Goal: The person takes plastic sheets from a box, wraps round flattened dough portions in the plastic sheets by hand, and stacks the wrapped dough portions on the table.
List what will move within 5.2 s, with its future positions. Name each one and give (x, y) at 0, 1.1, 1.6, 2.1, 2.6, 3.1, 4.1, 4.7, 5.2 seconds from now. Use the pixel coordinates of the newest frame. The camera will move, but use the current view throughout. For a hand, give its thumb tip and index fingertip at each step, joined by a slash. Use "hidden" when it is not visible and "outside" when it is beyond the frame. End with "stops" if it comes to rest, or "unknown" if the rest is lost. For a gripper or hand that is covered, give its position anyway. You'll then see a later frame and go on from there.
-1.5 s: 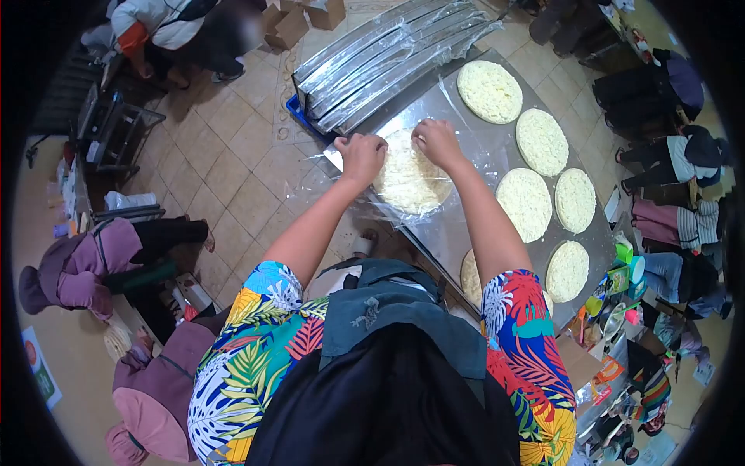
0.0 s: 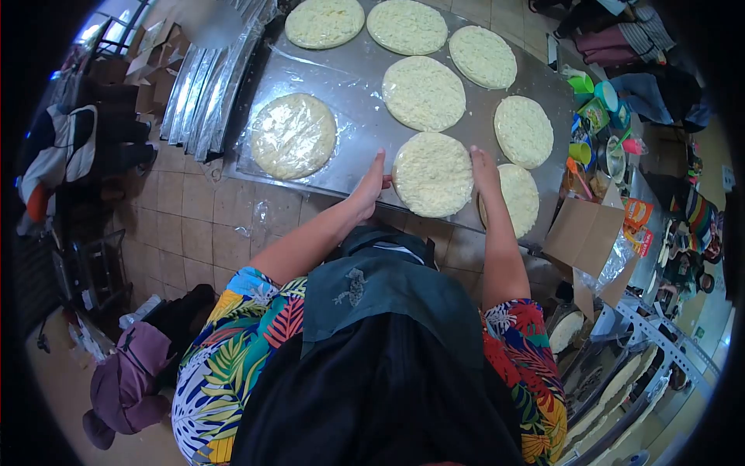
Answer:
round flattened dough portion: (433, 175) (294, 133) stops
clear plastic sheet: (291, 140) (291, 140) (298, 136) (319, 129) (300, 134) (285, 139) (287, 140) (272, 150) (261, 177)
left hand: (383, 150)/(392, 168) (220, 152)/(255, 139) (221, 141)/(231, 140) (312, 69)/(299, 61) (307, 71)/(310, 66) (263, 85)/(264, 81) (321, 134)/(315, 102) (265, 135)/(245, 106) (238, 225)/(222, 203)
right hand: (474, 147)/(478, 151) (308, 72)/(316, 93) (372, 95)/(379, 98) (368, 108)/(370, 113) (361, 111)/(392, 102) (341, 125)/(346, 122) (353, 142)/(353, 127) (351, 156)/(352, 142) (248, 238)/(244, 235)

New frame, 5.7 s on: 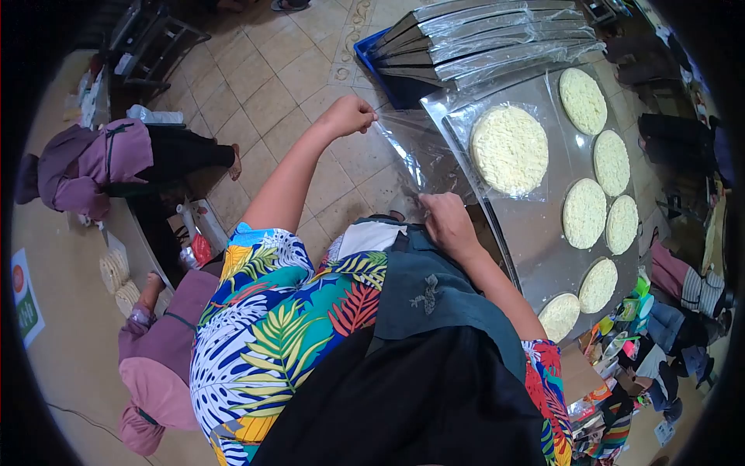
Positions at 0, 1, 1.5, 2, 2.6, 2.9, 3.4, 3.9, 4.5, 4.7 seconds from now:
clear plastic sheet: (460, 151) (523, 154) (504, 149) (506, 146) (504, 147) (503, 150) (503, 150) (501, 146) (504, 147) (517, 143)
left hand: (377, 119)/(371, 122) (551, 103)/(550, 106) (530, 106)/(536, 106) (525, 106)/(533, 105) (467, 108)/(462, 100) (466, 103)/(461, 102) (464, 146)/(456, 133) (468, 149)/(459, 133) (477, 148)/(471, 135) (496, 156)/(489, 142)
right hand: (427, 217)/(426, 207) (552, 209)/(552, 209) (530, 199)/(535, 202) (509, 168)/(543, 155) (475, 189)/(477, 191) (474, 210)/(475, 209) (554, 160)/(555, 155) (545, 142)/(541, 141) (546, 126)/(538, 130) (550, 113)/(545, 119)

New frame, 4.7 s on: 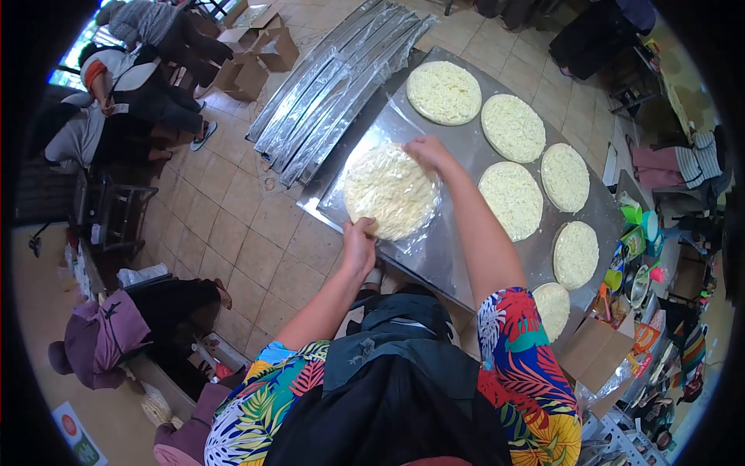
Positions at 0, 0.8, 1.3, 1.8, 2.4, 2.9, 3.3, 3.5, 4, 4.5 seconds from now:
clear plastic sheet: hidden hidden (613, 376) (612, 379) (617, 415) (642, 426) (634, 399) (603, 358) (511, 299) (514, 296)
left hand: (370, 220)/(364, 210) (364, 235)/(358, 216) (505, 272)/(504, 250) (642, 350)/(653, 335) (612, 368)/(616, 365) (636, 404)/(632, 402) (630, 395)/(643, 390) (598, 334)/(610, 333) (512, 268)/(525, 274) (512, 240)/(495, 265)
right hand: (401, 147)/(406, 153) (442, 187)/(452, 171) (621, 383)/(624, 382) (620, 380)/(622, 379) outside (618, 440)/(620, 443) (623, 404)/(638, 402) (607, 369)/(612, 361) (549, 317)/(551, 297) (570, 307)/(560, 309)

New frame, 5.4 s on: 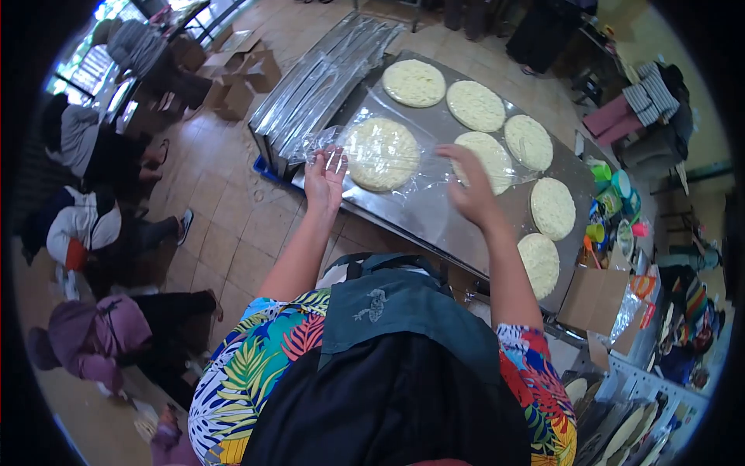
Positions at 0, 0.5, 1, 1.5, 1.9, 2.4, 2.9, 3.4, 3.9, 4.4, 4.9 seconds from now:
clear plastic sheet: (402, 169) (385, 194) (405, 210) (437, 235) (461, 230) (436, 212) (423, 190) (394, 160) (383, 164) stops
left hand: (318, 156)/(320, 153) (354, 201)/(331, 176) (390, 214)/(392, 214) (422, 230)/(424, 222) (454, 214)/(452, 203) (433, 200)/(413, 185) (394, 180)/(387, 185) (342, 152)/(338, 155) (338, 150)/(335, 151) (343, 139)/(339, 139) (409, 181)/(394, 140)
right hand: (453, 177)/(447, 153) (409, 190)/(406, 187) (433, 206)/(437, 201) (462, 250)/(459, 246) (485, 212)/(475, 188) (464, 172)/(464, 167) (475, 148)/(491, 106) (453, 121)/(464, 104) (427, 122)/(458, 104) (420, 159)/(443, 139) (439, 156)/(460, 145)

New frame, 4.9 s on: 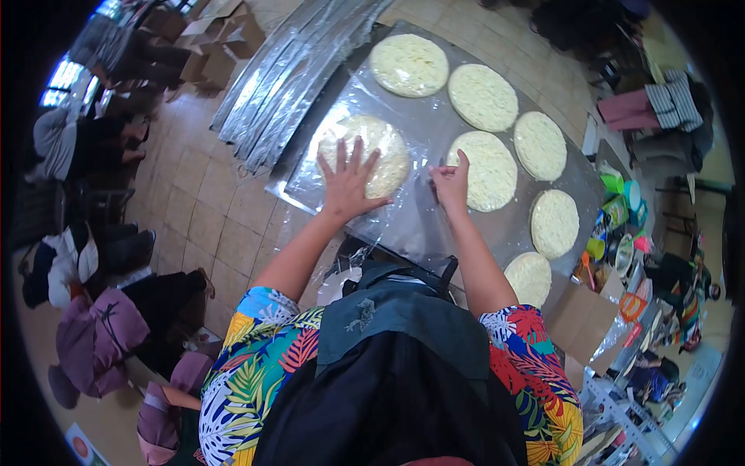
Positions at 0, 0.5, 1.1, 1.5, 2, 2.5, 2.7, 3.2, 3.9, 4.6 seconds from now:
round flattened dough portion: (483, 171) (482, 172) (481, 170) (378, 160) (362, 160) stops
clear plastic sheet: (363, 172) (363, 178) (363, 178) (363, 178) (363, 180) (378, 160) (378, 160) (361, 166) (360, 181) (339, 217)
left hand: (391, 201)/(376, 150) (455, 154)/(448, 163) (424, 151)/(448, 162) (308, 167)/(336, 166) (305, 159)/(315, 166) (372, 86)/(356, 83) (378, 84)/(377, 83) (338, 114)/(339, 108) (304, 154)/(307, 150) (285, 252)/(285, 254)
right hand: (430, 167)/(458, 152) (527, 178)/(516, 184) (542, 167)/(517, 158) (435, 128)/(409, 134) (426, 130)/(431, 135) (432, 114)/(436, 120) (445, 116)/(456, 116) (430, 139)/(431, 129) (418, 193)/(415, 185) (365, 291)/(351, 286)

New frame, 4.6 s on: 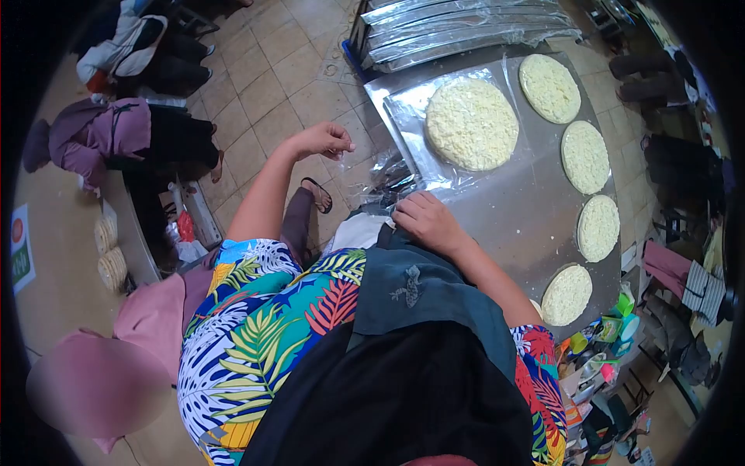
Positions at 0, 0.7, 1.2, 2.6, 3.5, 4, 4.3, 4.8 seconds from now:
clear plastic sheet: (425, 151) (415, 166) (414, 161) (478, 119) (468, 121) (481, 131) stops
left hand: (353, 146)/(349, 148) (344, 157)/(337, 161) (334, 147)/(318, 156) (464, 74)/(472, 63) (412, 99)/(417, 80) (500, 91)/(504, 80) (528, 175)/(535, 167) (586, 336)/(593, 333)
right hand: (404, 230)/(397, 216) (394, 241)/(396, 225) (405, 245)/(402, 240) (506, 135)/(531, 134) (515, 125)/(524, 126) (579, 314)/(583, 317) (560, 425)/(559, 428) (550, 409)/(548, 409)

